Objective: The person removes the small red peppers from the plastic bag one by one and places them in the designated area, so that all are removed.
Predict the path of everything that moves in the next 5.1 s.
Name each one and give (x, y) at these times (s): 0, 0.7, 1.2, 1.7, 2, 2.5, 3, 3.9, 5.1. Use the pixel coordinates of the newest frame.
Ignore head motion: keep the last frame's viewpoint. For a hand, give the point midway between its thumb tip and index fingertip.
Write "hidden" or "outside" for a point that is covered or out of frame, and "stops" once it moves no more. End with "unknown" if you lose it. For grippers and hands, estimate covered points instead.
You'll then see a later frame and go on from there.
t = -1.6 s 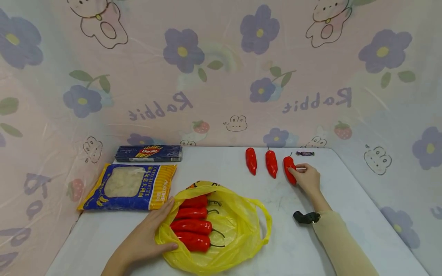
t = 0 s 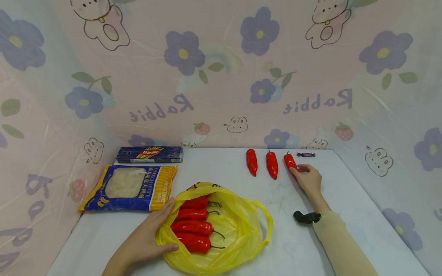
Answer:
small red pepper: (193, 243) (193, 243) (193, 243) (193, 243) (193, 243) (193, 243) (193, 243) (193, 243) (211, 215)
right hand: (299, 168) (300, 165) (281, 166) (236, 191) (216, 212) (205, 236) (203, 248) (203, 248) (230, 215)

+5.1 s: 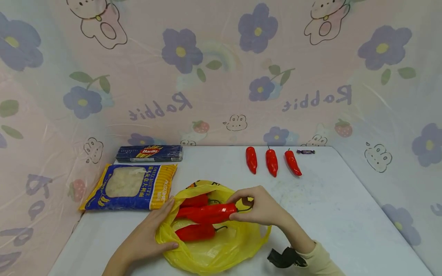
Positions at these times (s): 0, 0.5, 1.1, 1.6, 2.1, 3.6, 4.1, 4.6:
small red pepper: (211, 213) (240, 185) (280, 169) (306, 181) (316, 191) (325, 186) (322, 180) (319, 174)
right hand: (230, 213) (260, 188) (298, 174) (325, 183) (333, 190) (330, 181) (326, 175) (325, 170)

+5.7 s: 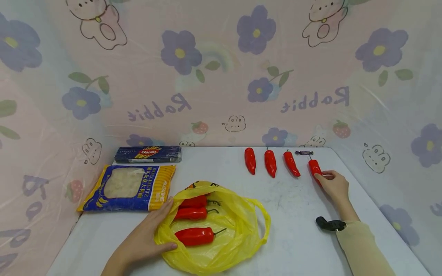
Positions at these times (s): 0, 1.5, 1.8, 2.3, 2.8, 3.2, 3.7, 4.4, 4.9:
small red pepper: (195, 235) (195, 235) (195, 235) (195, 235) (195, 235) (194, 237) (196, 236) (197, 234) (210, 215)
right hand: (325, 176) (281, 166) (255, 175) (216, 202) (195, 240) (194, 244) (199, 241) (202, 237) (213, 220)

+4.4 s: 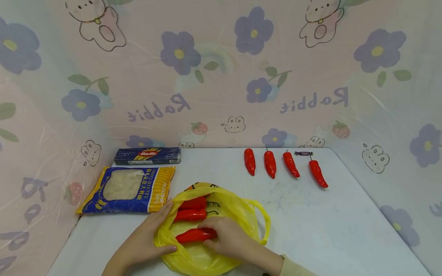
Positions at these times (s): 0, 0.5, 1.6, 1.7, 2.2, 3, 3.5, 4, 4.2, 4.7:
small red pepper: (197, 235) (209, 217) (260, 177) (265, 179) (276, 197) (275, 200) (267, 202) (263, 198) (263, 198) (264, 193)
right hand: (202, 239) (212, 221) (266, 181) (272, 182) (282, 199) (287, 193) (274, 194) (269, 188) stops

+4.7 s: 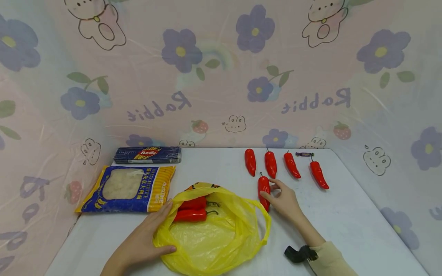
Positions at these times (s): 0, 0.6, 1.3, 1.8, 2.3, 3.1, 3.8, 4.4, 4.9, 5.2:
small red pepper: (191, 215) (191, 215) (191, 215) (191, 215) (190, 215) (190, 218) (202, 221) (201, 221) (208, 224) (206, 223)
right hand: (267, 187) (270, 185) (259, 177) (218, 192) (193, 211) (191, 219) (210, 216) (200, 226) (210, 218) (209, 211)

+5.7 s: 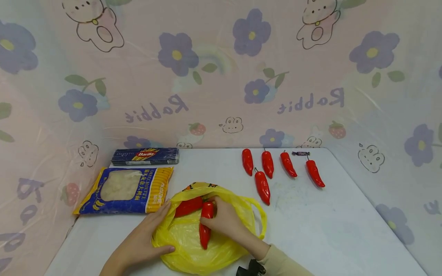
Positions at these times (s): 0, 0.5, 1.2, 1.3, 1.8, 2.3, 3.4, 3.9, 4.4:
small red pepper: (206, 224) (208, 227) (210, 233) (211, 234) (217, 227) (222, 223) (224, 214) (261, 191) (283, 192)
right hand: (206, 212) (205, 217) (206, 221) (207, 221) (214, 215) (219, 211) (223, 198) (263, 177) (286, 182)

